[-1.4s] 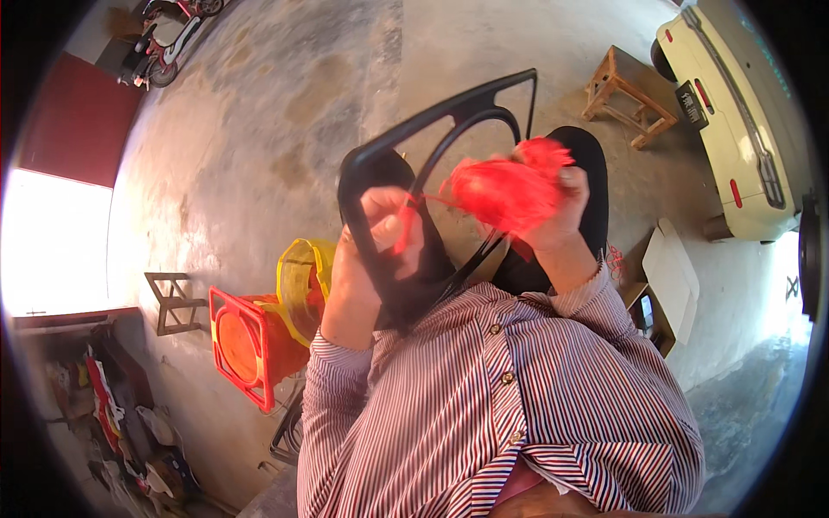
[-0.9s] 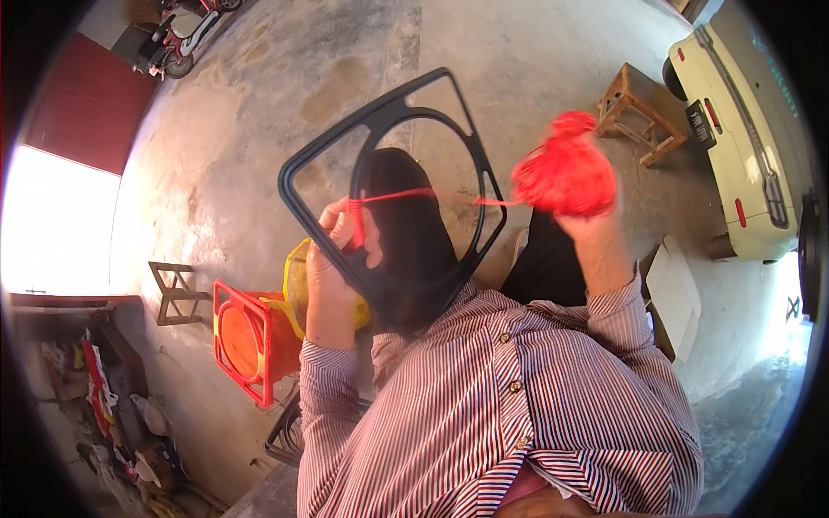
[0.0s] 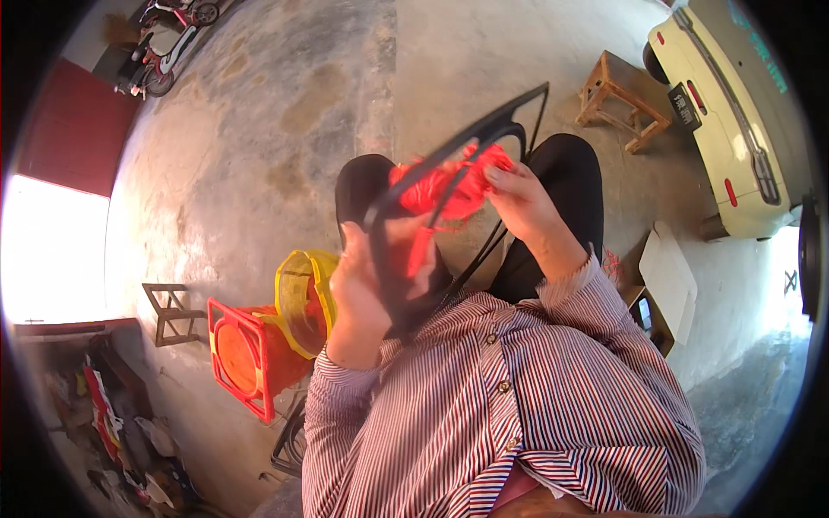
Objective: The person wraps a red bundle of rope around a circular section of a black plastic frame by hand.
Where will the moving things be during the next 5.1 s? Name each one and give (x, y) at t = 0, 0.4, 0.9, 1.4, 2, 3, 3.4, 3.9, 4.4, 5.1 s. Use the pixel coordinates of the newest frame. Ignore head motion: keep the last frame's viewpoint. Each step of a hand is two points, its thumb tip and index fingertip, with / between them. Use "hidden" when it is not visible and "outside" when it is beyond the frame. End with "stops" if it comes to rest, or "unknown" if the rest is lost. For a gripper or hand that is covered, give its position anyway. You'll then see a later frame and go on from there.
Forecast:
black plastic frame with circular ring: (451, 210) (398, 211) (429, 199) (482, 207) (391, 208) (480, 205) (409, 202) (421, 195) (494, 224) (415, 204)
bundle of red rope: (451, 185) (622, 236) (437, 248) (464, 234) (617, 231) (461, 229) (601, 217) (499, 227) (474, 250) (553, 195)
left hand: (338, 232)/(421, 219) (350, 236)/(352, 199) (364, 223)/(398, 200) (374, 230)/(401, 210) (348, 227)/(344, 196) (424, 235)/(438, 214) (366, 226)/(376, 200) (377, 217)/(395, 204) (367, 235)/(406, 212) (377, 237)/(376, 199)
right hand: (493, 164)/(469, 149) (680, 183)/(640, 196) (447, 236)/(427, 184) (481, 172)/(431, 168) (641, 172)/(622, 203) (483, 184)/(434, 160) (638, 168)/(603, 180) (531, 177)/(499, 158) (481, 205)/(448, 194) (584, 158)/(552, 170)

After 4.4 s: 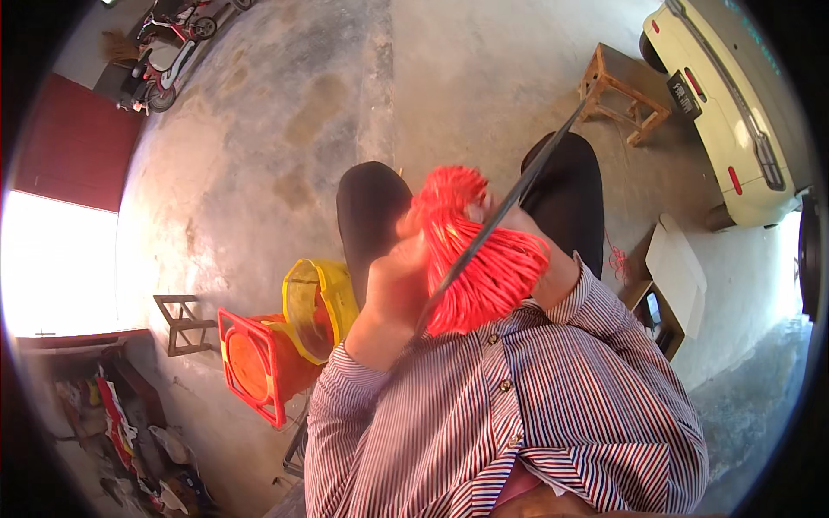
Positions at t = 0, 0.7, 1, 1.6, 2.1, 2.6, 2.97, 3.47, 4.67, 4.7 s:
black plastic frame with circular ring: (490, 227) (412, 209) (425, 199) (462, 211) (414, 206) (406, 211) (409, 206) (462, 107) (504, 74) (483, 76)
bundle of red rope: (469, 253) (548, 195) (456, 254) (449, 206) (555, 237) (544, 239) (542, 230) (545, 134) stops
left hand: (367, 241)/(403, 217) (375, 242)/(375, 205) (357, 229)/(388, 204) (416, 240)/(418, 224) (386, 236)/(384, 202) (350, 214)/(385, 244) (357, 215)/(384, 201) (433, 130)/(426, 120) (492, 62)/(484, 53) (476, 55)/(470, 49)
right hand: (475, 208)/(443, 198) (579, 157)/(547, 170) (468, 227)/(451, 194) (500, 157)/(461, 157) (592, 162)/(535, 195) (569, 167)/(524, 192) (559, 168)/(525, 181) (514, 191)/(502, 184) (564, 210)/(546, 207) (574, 212)/(556, 208)

